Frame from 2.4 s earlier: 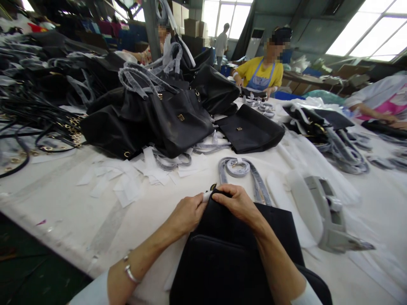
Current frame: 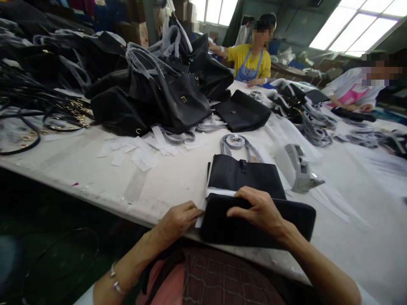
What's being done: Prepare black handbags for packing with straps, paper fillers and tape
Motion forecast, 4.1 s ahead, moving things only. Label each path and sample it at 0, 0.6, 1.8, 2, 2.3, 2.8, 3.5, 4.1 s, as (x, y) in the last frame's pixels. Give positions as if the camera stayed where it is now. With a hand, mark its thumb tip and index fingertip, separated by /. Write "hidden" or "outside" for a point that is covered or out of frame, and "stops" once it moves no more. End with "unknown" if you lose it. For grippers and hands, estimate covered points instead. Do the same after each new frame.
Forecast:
black handbag with wrapped handles: (251, 202) (252, 206) (233, 195) (236, 204) (231, 209) (232, 210) (240, 213) (238, 213)
long white foam strip: (205, 202) (208, 179) hidden hidden hidden hidden hidden hidden
left hand: (195, 217)/(204, 217) (209, 214)/(207, 217) unknown
right hand: (227, 214)/(236, 205) (219, 200)/(229, 197) (279, 207)/(276, 207) (282, 205)/(277, 206) (301, 205)/(292, 207) (315, 257)/(306, 249) (303, 243)/(297, 242) (297, 236)/(296, 249)

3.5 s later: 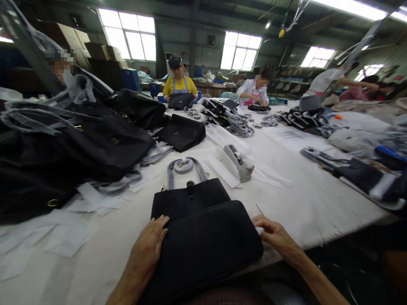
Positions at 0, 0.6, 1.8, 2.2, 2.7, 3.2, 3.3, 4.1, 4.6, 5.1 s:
black handbag with wrapped handles: (202, 237) (198, 240) (202, 239) (199, 237) (194, 233) (194, 232) (194, 233) (193, 226) stops
small white paper sleeve: (259, 230) hidden (232, 201) (213, 192) (194, 182) (190, 182) (190, 182) (191, 173) (189, 176) (189, 184)
left hand: (165, 230)/(168, 219) (166, 233)/(169, 221) (181, 210)/(184, 197) (188, 192)/(188, 191) (184, 189)/(183, 191) (186, 192)/(185, 191) (186, 193)/(184, 191) (181, 186)/(181, 183) (176, 181)/(177, 183) (170, 184)/(172, 185)
right hand: (254, 232)/(253, 232) (249, 229)/(254, 241) (228, 201)/(230, 198) (202, 183)/(202, 182) (195, 184)/(191, 181) (193, 180)/(188, 180) (193, 179)/(187, 179) (189, 171)/(190, 170) (188, 174)/(188, 172) (190, 172)/(186, 172)

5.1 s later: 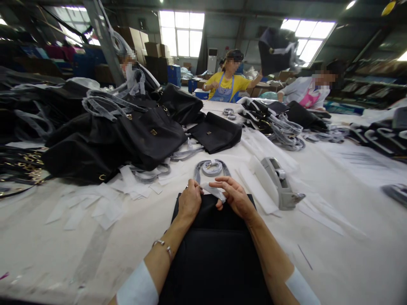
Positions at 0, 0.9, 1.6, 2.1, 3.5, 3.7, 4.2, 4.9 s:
small white paper sleeve: (218, 194) (208, 192) (203, 192) (210, 195) (213, 195) (218, 189) (216, 191) hidden
left hand: (197, 187)/(199, 189) (200, 180)/(196, 177) (189, 179)/(187, 182) (204, 183)/(195, 173) (219, 207)/(213, 216) (219, 209)/(212, 219) (218, 212)/(212, 222) (213, 201)/(217, 196)
right hand: (223, 183)/(217, 180) (208, 195)/(210, 202) (208, 199)/(207, 200) (216, 189)/(213, 184) (221, 198)/(210, 195) (223, 187)/(212, 185) (221, 191)/(212, 191) (218, 199)/(213, 203)

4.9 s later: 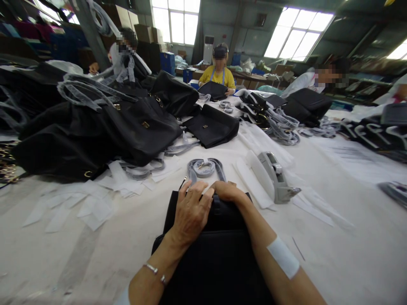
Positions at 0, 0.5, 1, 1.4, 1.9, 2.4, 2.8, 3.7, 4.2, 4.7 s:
black handbag with wrapped handles: (213, 247) (214, 248) (213, 246) (212, 246) (212, 247) (212, 240) (214, 247) (216, 243) (215, 238) (211, 240)
long white foam strip: hidden hidden hidden (256, 185) (256, 185) (256, 185) (256, 185) (256, 182) (253, 182) (326, 228)
left hand: (210, 199)/(215, 194) (214, 204)/(213, 206) (207, 199)/(204, 197) (207, 199)/(206, 198) (202, 192)/(203, 194) (216, 211)/(216, 211) (216, 209)/(215, 210) (263, 214)/(267, 211) (271, 230)/(262, 224) (261, 216)/(259, 216)
right hand: (214, 195)/(209, 199) (210, 187)/(210, 192) (207, 192)/(209, 194) (207, 191)/(208, 196) (205, 192)/(212, 199) (211, 181)/(208, 180) (225, 215)/(223, 199) (264, 194)/(261, 194) (273, 191)/(265, 182) (351, 216)/(342, 198)

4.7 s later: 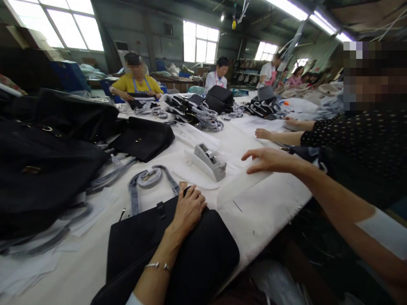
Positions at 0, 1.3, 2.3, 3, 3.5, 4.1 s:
black handbag with wrapped handles: (169, 254) (167, 249) (171, 254) (170, 260) (169, 250) (168, 232)
long white foam strip: (240, 185) (237, 178) (198, 182) (200, 181) (210, 199) (197, 188)
right hand: (248, 170)/(243, 159) (224, 180)/(226, 181) (209, 214)/(207, 209) (217, 218)/(214, 215) (218, 221)/(220, 221) (209, 209)/(208, 209)

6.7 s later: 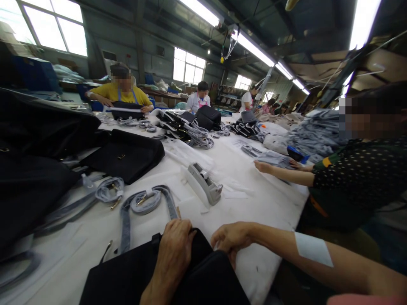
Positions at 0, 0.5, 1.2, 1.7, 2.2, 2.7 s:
black handbag with wrapped handles: (165, 278) (178, 303) (176, 293) (177, 304) (174, 290) outside
long white foam strip: (200, 222) (189, 225) (189, 221) (189, 217) (196, 195) (205, 175)
left hand: (189, 228)/(192, 234) (191, 234)/(185, 241) (182, 220)/(176, 228) (184, 224)/(179, 233) (180, 222)/(176, 232) (184, 226)/(184, 214)
right hand: (216, 259)/(214, 253) (235, 288)/(233, 289) (232, 278)/(227, 269) (188, 214)/(193, 218) (199, 181)/(199, 187) (205, 196)/(203, 184)

